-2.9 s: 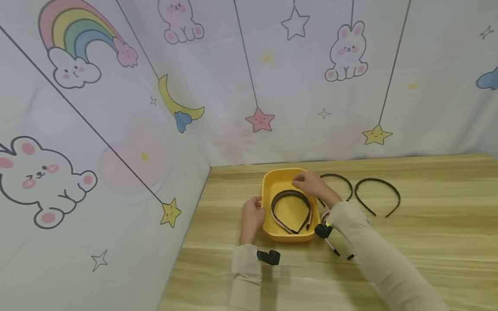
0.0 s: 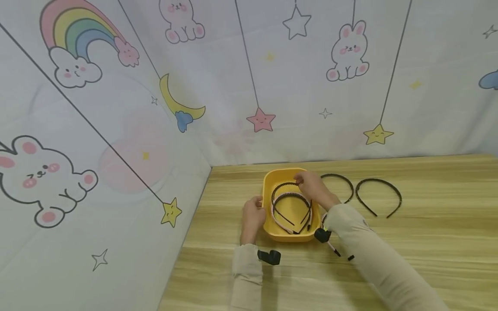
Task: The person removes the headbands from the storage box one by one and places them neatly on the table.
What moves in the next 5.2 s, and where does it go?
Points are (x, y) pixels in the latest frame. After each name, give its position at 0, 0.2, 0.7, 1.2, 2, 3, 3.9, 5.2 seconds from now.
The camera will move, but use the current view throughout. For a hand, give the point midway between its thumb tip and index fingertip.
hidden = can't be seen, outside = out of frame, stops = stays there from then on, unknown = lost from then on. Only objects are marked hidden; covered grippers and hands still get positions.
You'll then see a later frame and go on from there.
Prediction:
black wavy headband: (291, 203) (291, 202) (297, 200) (307, 199) (335, 203) (372, 222) (392, 239) (395, 240)
right hand: (293, 180) (294, 179) (299, 177) (309, 175) (337, 179) (374, 198) (395, 215) (401, 217)

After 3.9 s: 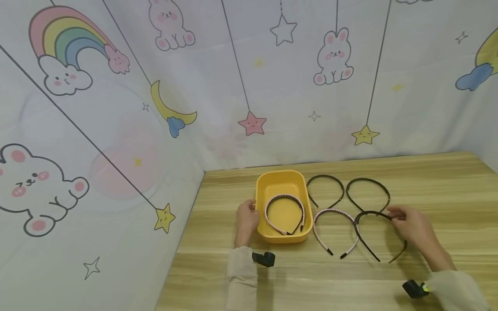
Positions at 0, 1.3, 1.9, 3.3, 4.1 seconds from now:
right hand: (383, 212) (388, 213) (388, 211) (345, 188) (302, 185)

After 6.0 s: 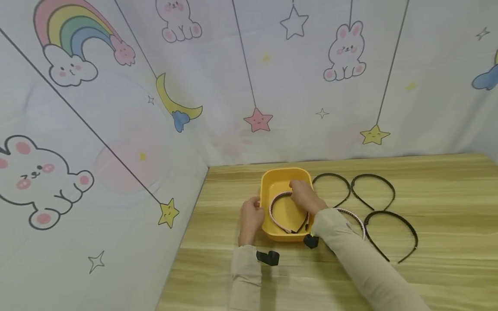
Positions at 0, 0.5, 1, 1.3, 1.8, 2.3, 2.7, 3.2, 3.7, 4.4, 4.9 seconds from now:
pink toothed headband: (289, 213) (287, 211) (289, 203) (293, 200) (303, 207) (314, 227) (325, 241) (333, 257) (342, 278) (347, 290) (347, 290)
right hand: (287, 189) (285, 185) (289, 178) (296, 175) (304, 181) (318, 198) (330, 213) (337, 226) (346, 246) (349, 259) (350, 259)

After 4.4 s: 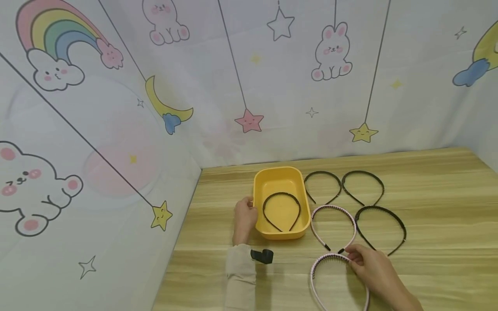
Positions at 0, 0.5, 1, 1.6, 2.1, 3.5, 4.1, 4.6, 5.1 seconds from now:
right hand: (341, 255) (342, 254) (343, 253) (344, 253) (344, 253) (298, 192) (282, 186) (279, 185) (276, 186)

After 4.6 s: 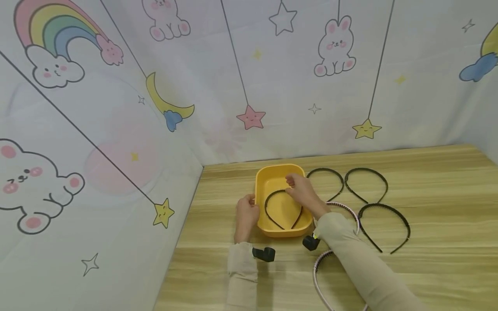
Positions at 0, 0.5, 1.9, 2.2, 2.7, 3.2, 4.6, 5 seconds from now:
black toothed headband: (284, 209) (284, 209) (280, 208) (280, 206) (281, 198) (287, 199) (317, 208) (326, 213)
right hand: (281, 183) (278, 184) (280, 185) (280, 182) (284, 174) (289, 175) (319, 182) (329, 185)

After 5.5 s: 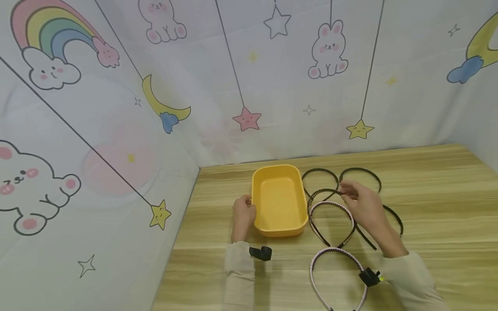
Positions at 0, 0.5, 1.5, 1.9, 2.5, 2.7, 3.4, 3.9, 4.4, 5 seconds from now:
black toothed headband: (331, 217) (344, 225) (369, 244) (380, 253) (388, 269) (391, 274) (396, 282) stops
right hand: (335, 190) (347, 197) (370, 213) (380, 222) (390, 239) (393, 242) (399, 250) stops

